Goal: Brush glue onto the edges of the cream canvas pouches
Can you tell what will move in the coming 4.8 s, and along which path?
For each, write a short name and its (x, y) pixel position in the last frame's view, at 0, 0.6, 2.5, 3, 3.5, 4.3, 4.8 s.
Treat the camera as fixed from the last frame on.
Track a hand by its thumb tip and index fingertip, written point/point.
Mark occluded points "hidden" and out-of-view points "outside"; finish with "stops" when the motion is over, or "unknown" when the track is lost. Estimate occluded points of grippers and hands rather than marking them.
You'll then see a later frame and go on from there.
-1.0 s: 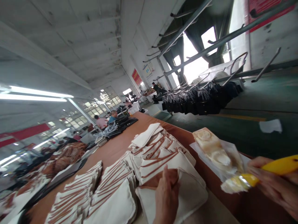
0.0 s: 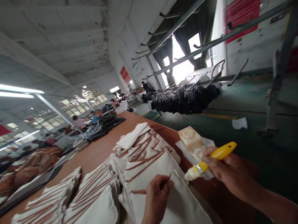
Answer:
yellow-handled glue brush: (210, 162) (202, 163) (232, 162) (207, 148) (216, 163) (196, 163) (198, 165)
cream canvas pouch with brown zipper: (168, 203) (171, 205) hidden hidden (164, 195) (174, 208) (179, 210)
left hand: (170, 182)/(170, 185) (178, 189)/(178, 190) unknown
right hand: (203, 157)/(204, 163) (191, 164)/(194, 170) (223, 159)/(227, 167) (204, 148)/(205, 151) (212, 164)/(212, 164) (191, 159)/(194, 165) (194, 162)/(196, 168)

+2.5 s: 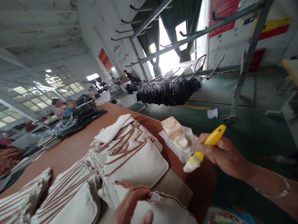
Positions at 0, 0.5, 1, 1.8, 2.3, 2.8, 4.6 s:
yellow-handled glue brush: (205, 148) (186, 136) (192, 149) (174, 152) (175, 154) (179, 161) hidden
cream canvas pouch with brown zipper: hidden hidden (144, 184) (150, 197) (155, 199) (159, 207) (56, 221)
right hand: (197, 146)/(200, 152) (183, 137)/(183, 139) (189, 150)/(189, 151) (169, 149)/(172, 154) (172, 151)/(174, 157) (175, 158)/(178, 160) unknown

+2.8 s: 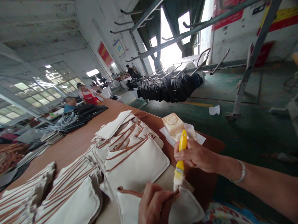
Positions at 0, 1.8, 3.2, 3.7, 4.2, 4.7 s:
yellow-handled glue brush: (181, 159) hidden (202, 154) (203, 154) (192, 146) (181, 150)
cream canvas pouch with brown zipper: (161, 207) (71, 208) stops
cream canvas pouch with brown zipper: (137, 168) (137, 168) (143, 182) (144, 177) (149, 183) (152, 187)
left hand: (170, 196)/(171, 196) (98, 175)/(96, 170) (144, 165)/(143, 165) (151, 152)/(150, 150) (160, 160)/(159, 164) (164, 169)/(164, 169)

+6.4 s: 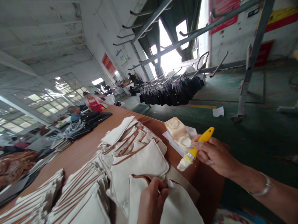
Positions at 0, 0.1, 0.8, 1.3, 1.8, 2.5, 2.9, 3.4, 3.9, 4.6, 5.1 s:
yellow-handled glue brush: (197, 149) (202, 142) (220, 138) (225, 133) (190, 153) (165, 162) (160, 165) (170, 156) (176, 176) (175, 177) (185, 164)
cream canvas pouch with brown zipper: (164, 203) (165, 201) (166, 200) (153, 223) (155, 208) (156, 210) (158, 213) (159, 220) outside outside outside
left hand: (165, 190)/(163, 194) (162, 182)/(159, 187) (169, 182)/(173, 179) outside (145, 184)/(144, 186) (149, 189)/(152, 190) (154, 193)/(158, 191) (161, 204)/(163, 200) (166, 213)/(168, 211) (167, 215)/(162, 207) outside
right hand: (193, 143)/(194, 147) (200, 136)/(202, 140) (217, 133)/(220, 140) (222, 127)/(227, 135) (186, 149)/(189, 153) (161, 157)/(166, 162) (156, 162)/(160, 165) (164, 155)/(167, 160) (167, 176)/(173, 178) (169, 180)/(175, 183) unknown

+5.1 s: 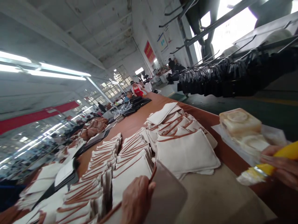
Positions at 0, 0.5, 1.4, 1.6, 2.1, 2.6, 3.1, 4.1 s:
yellow-handled glue brush: (267, 164) (280, 157) (270, 138) (279, 142) (287, 148) outside (294, 143) outside
cream canvas pouch with brown zipper: (154, 199) (152, 149) stops
cream canvas pouch with brown zipper: (186, 152) (186, 152) (197, 145) (203, 152) (204, 156) (201, 150) (229, 163) (249, 175)
left hand: (153, 184)/(148, 189) (179, 143)/(177, 136) (195, 142)/(193, 143) (195, 147)/(194, 149) (196, 147)/(198, 147) (203, 143)/(205, 142) (221, 155)/(216, 162) (235, 174)/(233, 169)

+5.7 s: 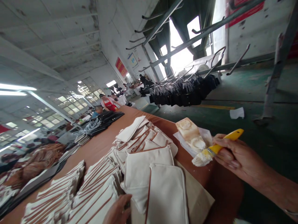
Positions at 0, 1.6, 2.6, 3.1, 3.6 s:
yellow-handled glue brush: (218, 147) (190, 147) (200, 168) hidden hidden
cream canvas pouch with brown zipper: hidden (191, 194) (165, 210) (126, 212) (97, 214)
right hand: (216, 139)/(219, 146) (185, 144)/(188, 150) (193, 164)/(200, 168) unknown

